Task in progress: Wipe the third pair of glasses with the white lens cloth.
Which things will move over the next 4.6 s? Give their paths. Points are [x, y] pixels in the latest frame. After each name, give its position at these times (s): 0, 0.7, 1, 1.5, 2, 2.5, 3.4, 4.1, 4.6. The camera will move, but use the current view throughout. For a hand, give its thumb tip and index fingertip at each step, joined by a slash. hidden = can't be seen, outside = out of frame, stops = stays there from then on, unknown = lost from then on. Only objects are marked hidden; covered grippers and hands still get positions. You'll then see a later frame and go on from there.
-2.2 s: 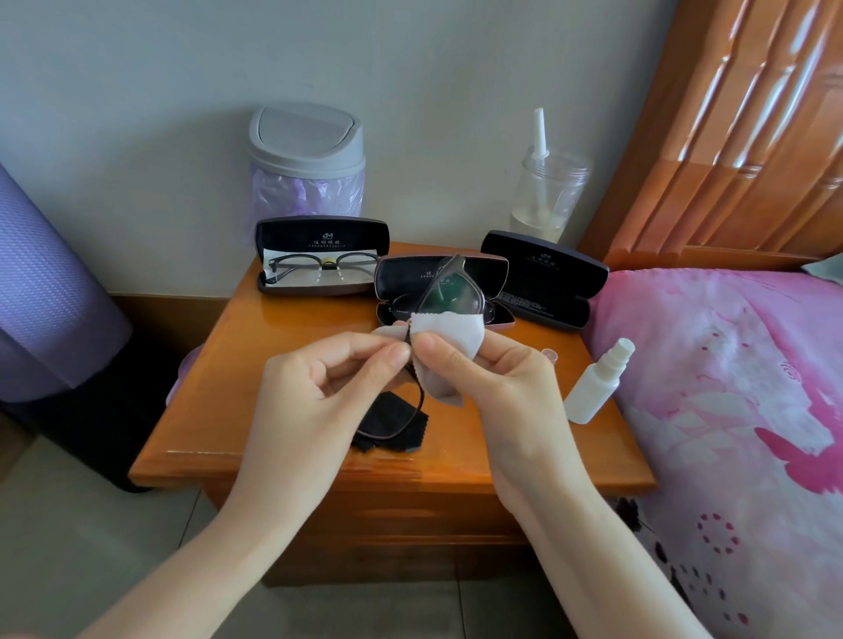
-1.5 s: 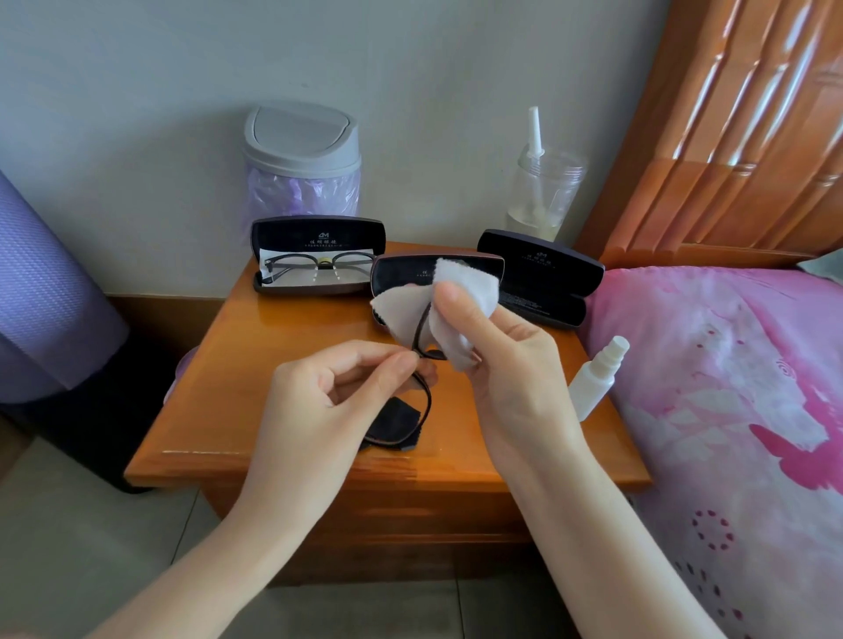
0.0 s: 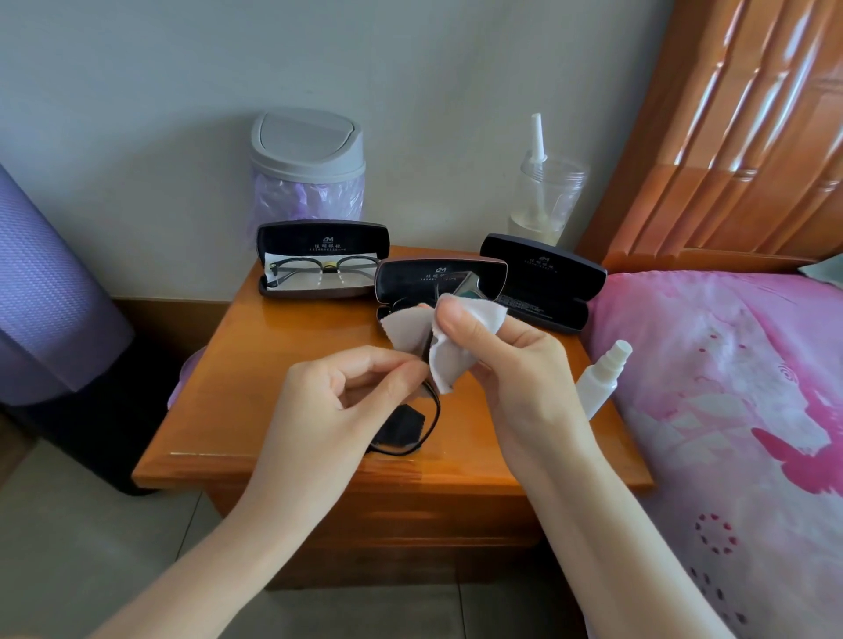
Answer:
black-framed glasses: [424, 369] [379, 315] [373, 312] [397, 328] [372, 323] [390, 330] [341, 300] [394, 334] [357, 312]
white lens cloth: [450, 332] [453, 327] [430, 364] [424, 374] [392, 407] [407, 386] [382, 401] [413, 386] [395, 397]
left hand: [427, 372]/[443, 364] [364, 318]/[381, 309] [358, 318]/[380, 307] [391, 343]/[418, 328] [355, 333]/[390, 315] [379, 338]/[418, 328] [325, 310]/[365, 294] [388, 337]/[425, 331] [342, 316]/[382, 309]
right hand: [448, 316]/[427, 324] [487, 302]/[458, 360] [441, 340]/[416, 389] [407, 355]/[382, 358] [369, 399]/[365, 402] [392, 362]/[371, 357] [366, 385]/[355, 394] [410, 359]/[384, 358] [384, 388]/[377, 396]

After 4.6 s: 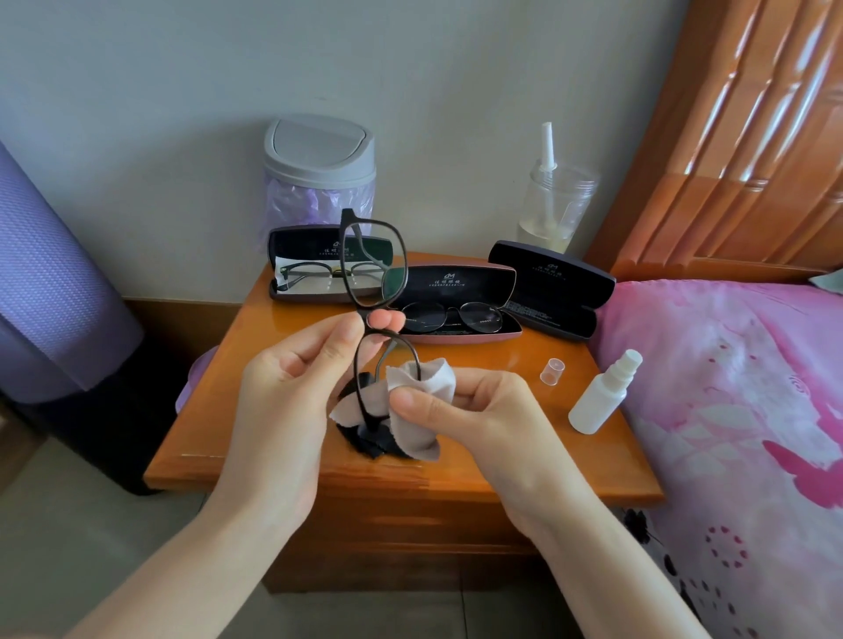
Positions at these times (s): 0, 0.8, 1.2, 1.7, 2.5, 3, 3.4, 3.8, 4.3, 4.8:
black-framed glasses: [371, 319] [429, 376] [439, 397] [446, 395] [446, 392] [430, 372] [433, 384] [442, 393] [432, 378] [435, 385]
white lens cloth: [407, 403] [462, 354] [458, 360] [475, 341] [485, 337] [469, 349] [458, 358] [469, 342] [483, 368] [490, 332]
left hand: [356, 322]/[395, 316] [427, 366]/[455, 367] [445, 386]/[473, 387] [449, 386]/[478, 397] [444, 384]/[475, 396] [424, 361]/[451, 365] [436, 376]/[465, 374] [445, 388]/[473, 393] [431, 369]/[458, 380] [431, 380]/[459, 395]
right hand: [396, 395]/[389, 402] [444, 359]/[429, 360] [451, 348]/[414, 341] [482, 322]/[448, 324] [495, 311]/[457, 327] [463, 347]/[433, 361] [445, 351]/[425, 351] [471, 327]/[440, 330] [465, 367]/[451, 358] [496, 305]/[471, 335]

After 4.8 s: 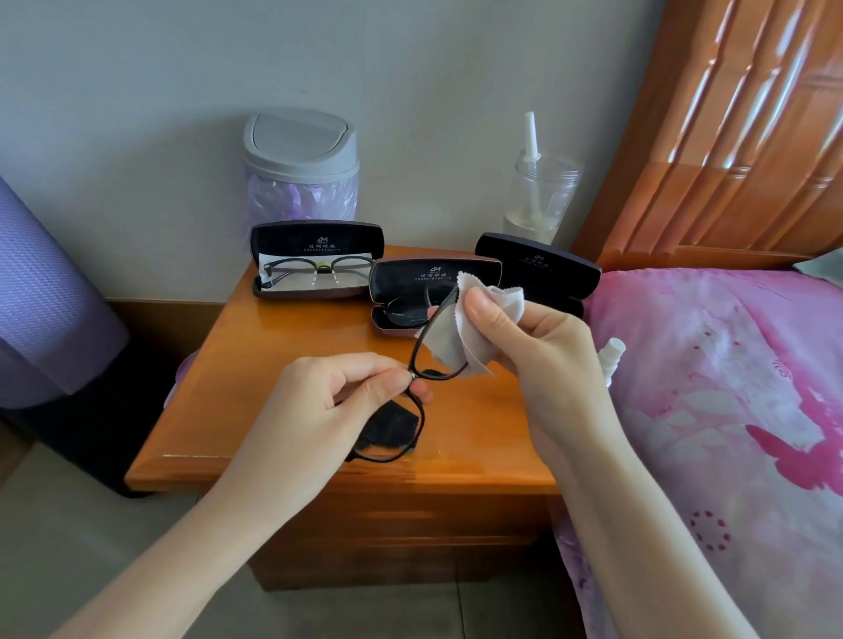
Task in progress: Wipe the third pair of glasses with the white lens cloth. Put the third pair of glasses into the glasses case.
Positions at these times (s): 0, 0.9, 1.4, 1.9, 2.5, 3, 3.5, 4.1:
black-framed glasses: [415, 378] [400, 374] [386, 349] [423, 304] [448, 341] [515, 312] [567, 270] [533, 290]
white lens cloth: [472, 324] [470, 406] stops
left hand: [411, 373]/[440, 388] [406, 379]/[416, 376] [386, 342]/[398, 338] [317, 292]/[352, 275] [352, 312]/[396, 317] [421, 296]/[462, 292] [490, 374]/[497, 349] [487, 393]/[494, 362]
right hand: [475, 296]/[453, 328] [479, 331]/[464, 306] [481, 324]/[474, 317] [525, 293]/[507, 293] [469, 339]/[464, 307] [550, 354]/[538, 291] [589, 297]/[587, 264] [550, 308]/[549, 274]

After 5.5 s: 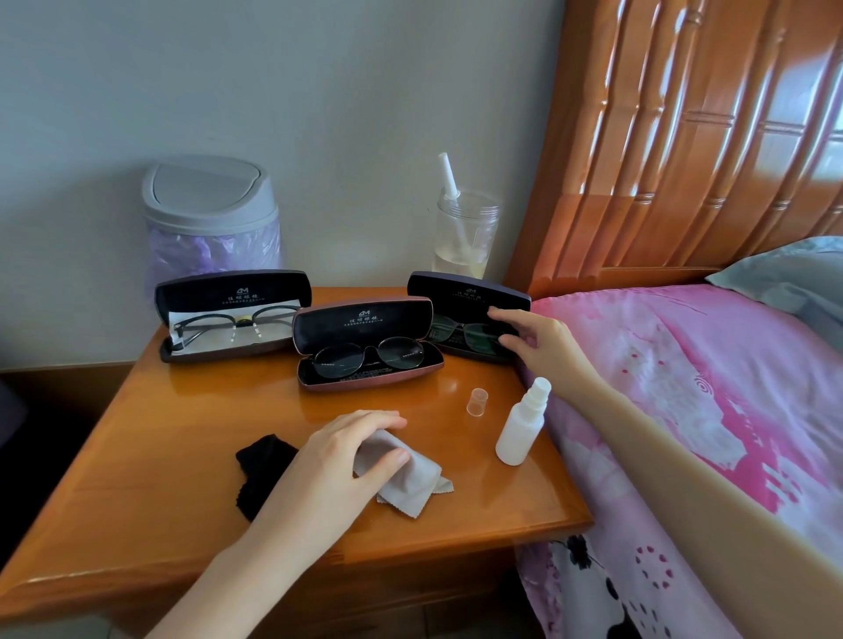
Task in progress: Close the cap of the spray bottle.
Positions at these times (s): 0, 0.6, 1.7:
small clear bottle cap: [477, 402] hidden [520, 377]
left hand: [411, 448]/[416, 415] [514, 451]/[507, 385] [531, 415]/[513, 380]
right hand: [504, 335]/[490, 310] [483, 394]/[468, 379] [528, 385]/[509, 363]

